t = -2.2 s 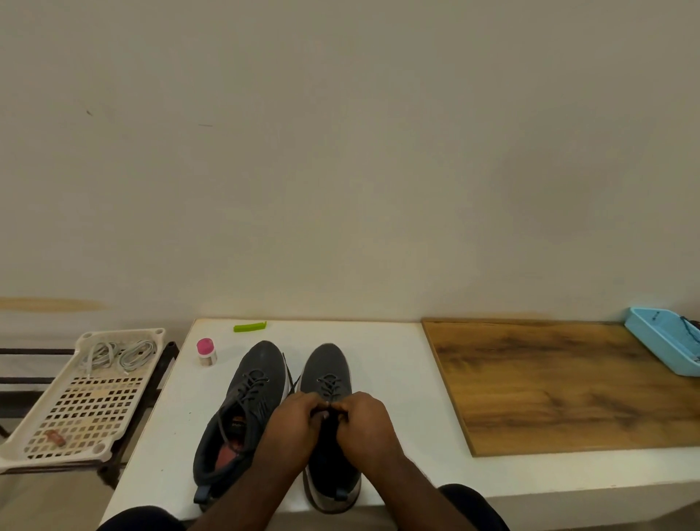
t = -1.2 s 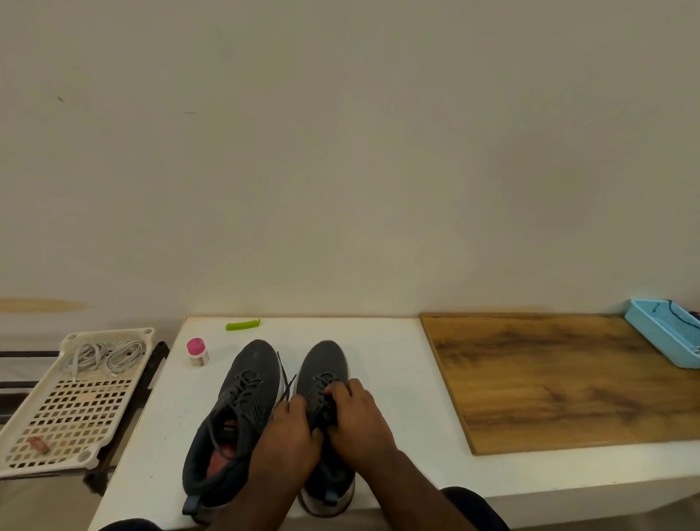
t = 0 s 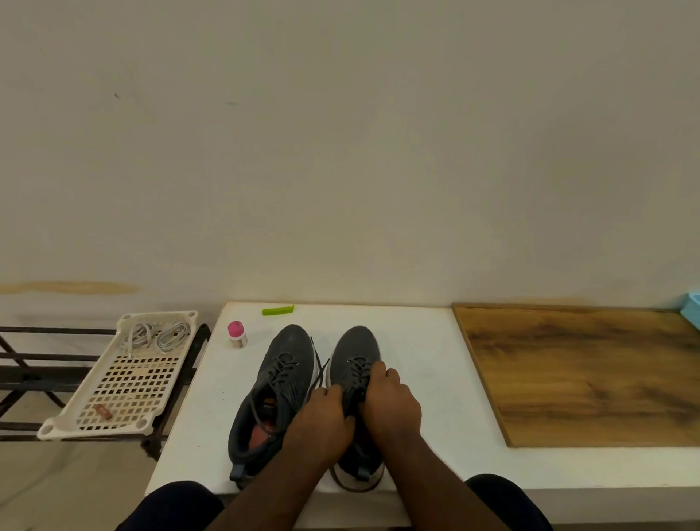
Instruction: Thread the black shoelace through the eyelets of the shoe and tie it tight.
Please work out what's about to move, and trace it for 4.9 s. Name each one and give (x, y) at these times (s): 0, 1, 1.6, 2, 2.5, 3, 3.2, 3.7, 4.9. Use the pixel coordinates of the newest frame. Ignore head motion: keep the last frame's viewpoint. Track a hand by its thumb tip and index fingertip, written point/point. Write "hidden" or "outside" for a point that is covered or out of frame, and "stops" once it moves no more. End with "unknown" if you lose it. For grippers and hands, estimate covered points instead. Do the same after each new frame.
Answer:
dark grey sneaker: (275, 400) (281, 374) (306, 336) (352, 398) (349, 417) (349, 417) (349, 418) (344, 415) (340, 412)
dark grey sneaker: (355, 405) (335, 418) (263, 484) stops
black shoelace: (281, 377) (290, 348) (312, 307) (352, 369) (351, 394) (353, 398) (355, 396) (371, 369) (351, 333)
left hand: (351, 409)/(344, 397) (260, 375)/(258, 372) (275, 341)/(280, 336) (326, 407)/(327, 393) (331, 415)/(320, 417) (336, 418)/(321, 419) (325, 408)/(319, 425) (324, 388)/(319, 381) (362, 307)/(364, 306)
right hand: (360, 386)/(371, 372) (343, 418)/(365, 384) (357, 354)/(350, 350) (376, 397)/(368, 396) (374, 410)/(381, 427) (380, 424)/(383, 429) (381, 407)/(385, 414) (388, 334)/(378, 326) (349, 267)/(340, 278)

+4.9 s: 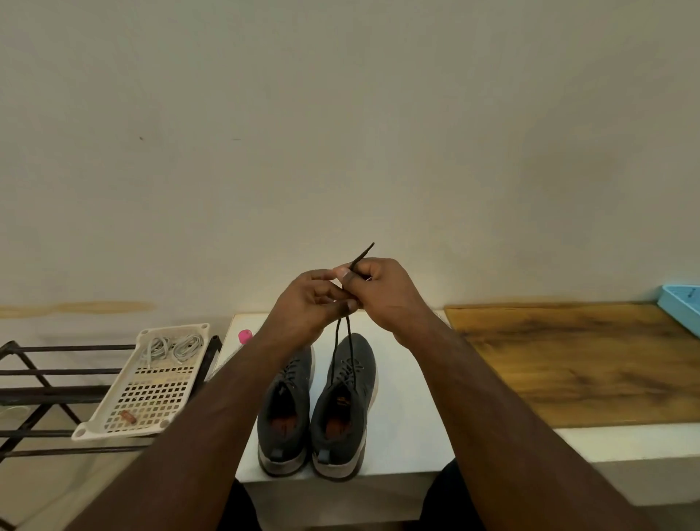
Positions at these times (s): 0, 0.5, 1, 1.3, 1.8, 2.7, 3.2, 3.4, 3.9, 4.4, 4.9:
black shoelace: (347, 323) (338, 319) (330, 330) (328, 324) (341, 349) (348, 373) (346, 377) (345, 380) (345, 384) (352, 376) (351, 354)
left hand: (354, 301)/(355, 300) (334, 306)/(337, 298) (327, 302)/(327, 295) (322, 305)/(324, 299) (296, 330)/(301, 325) (313, 369)/(317, 365) (315, 366)/(321, 367) (308, 375)/(315, 369) (306, 382)/(311, 379) (325, 324)/(330, 330) (340, 291)/(348, 300)
right hand: (342, 268)/(335, 278) (349, 304)/(343, 298) (335, 329)/(331, 310) (334, 335)/(334, 308) (407, 360)/(401, 367) (373, 385)/(370, 381) (370, 385)/(372, 394) (369, 389)/(369, 392) (381, 383)/(381, 392) (374, 329)/(367, 330) (358, 285)/(350, 290)

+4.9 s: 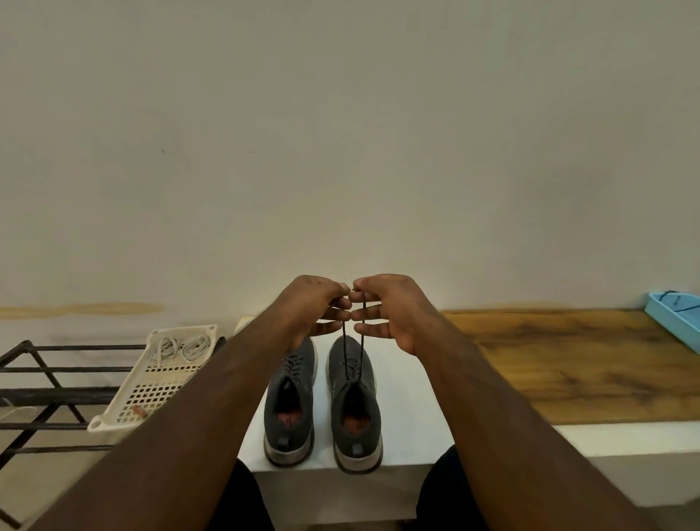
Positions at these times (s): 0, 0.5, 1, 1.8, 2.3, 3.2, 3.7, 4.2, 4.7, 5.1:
black shoelace: (353, 345) (354, 328) (352, 326) (343, 327) (361, 330) (355, 363) (356, 374) (353, 374) (352, 379) (352, 381)
left hand: (344, 288)/(351, 297) (344, 286)/(347, 289) (346, 285)/(347, 282) (352, 286)/(358, 296) (362, 334)/(369, 336) (361, 370)/(362, 369) (353, 370)/(363, 358) (349, 377)/(357, 374) (348, 383)/(355, 379) (348, 385)/(347, 380)
right hand: (361, 282)/(353, 287) (358, 282)/(361, 280) (351, 292)/(346, 285) (362, 302)/(358, 313) (363, 285)/(359, 294) (360, 351)/(361, 359) (359, 369)/(364, 379) (358, 376)/(355, 376) (359, 381)/(353, 389) (355, 400)/(353, 394)

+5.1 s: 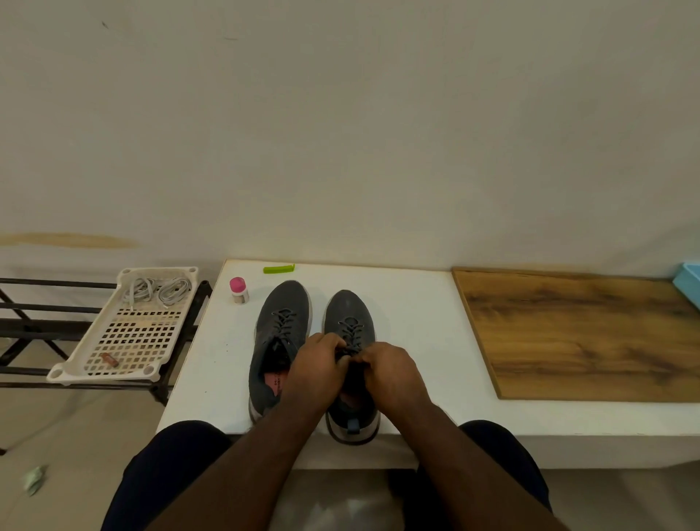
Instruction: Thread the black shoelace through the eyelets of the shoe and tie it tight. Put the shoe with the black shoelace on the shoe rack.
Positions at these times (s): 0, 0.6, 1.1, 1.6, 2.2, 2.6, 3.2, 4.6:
dark grey sneaker: (351, 367) (350, 363) (352, 362) (349, 355) (341, 342) (355, 343) (357, 346) (46, 282)
dark grey sneaker: (278, 346) (278, 346) (278, 346) (278, 346) (288, 345) (304, 341) (304, 341) outside
black shoelace: (351, 346) (349, 336) (352, 334) (350, 326) (345, 317) (361, 317) (362, 317) (54, 256)
left hand: (346, 351)/(346, 344) (345, 356)/(345, 342) (349, 354)/(345, 335) (338, 351)/(344, 337) (291, 372)/(280, 357) (315, 403)/(303, 365) (297, 359)/(276, 370) outside
right hand: (354, 368)/(351, 359) (354, 347)/(365, 339) (356, 342)/(368, 339) (357, 349)/(368, 344) (318, 384)/(332, 388) (321, 412)/(338, 368) (357, 358)/(381, 345) (8, 307)/(59, 294)

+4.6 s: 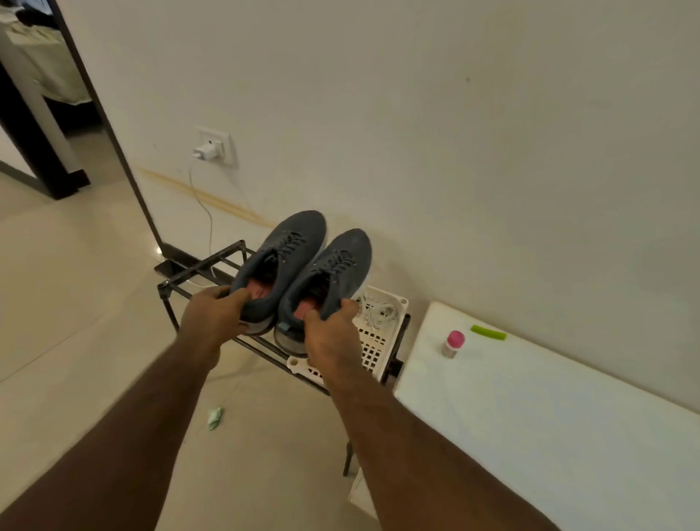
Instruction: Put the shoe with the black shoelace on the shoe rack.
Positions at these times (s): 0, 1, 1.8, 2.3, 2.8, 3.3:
dark grey sneaker: (325, 286) (293, 296) (287, 301) stops
dark grey sneaker: (277, 266) (255, 283) stops
black shoelace: (337, 265) (302, 278) stops
small bottle with pink cap: (453, 344) (453, 344) (453, 344) (453, 344) (425, 327) (342, 335)
small green plastic clip: (489, 332) (489, 332) (489, 332) (489, 332) (465, 333) (366, 335)
left hand: (251, 294)/(249, 293) (227, 290)/(227, 300) (362, 308)/(351, 274) (458, 344)/(440, 313) (436, 329)/(432, 321) (350, 341)/(345, 329)
right hand: (308, 304)/(335, 302) (271, 309)/(292, 305) (360, 332)/(379, 297) (486, 350)/(482, 323) (476, 330)/(471, 330) (372, 342)/(368, 332)

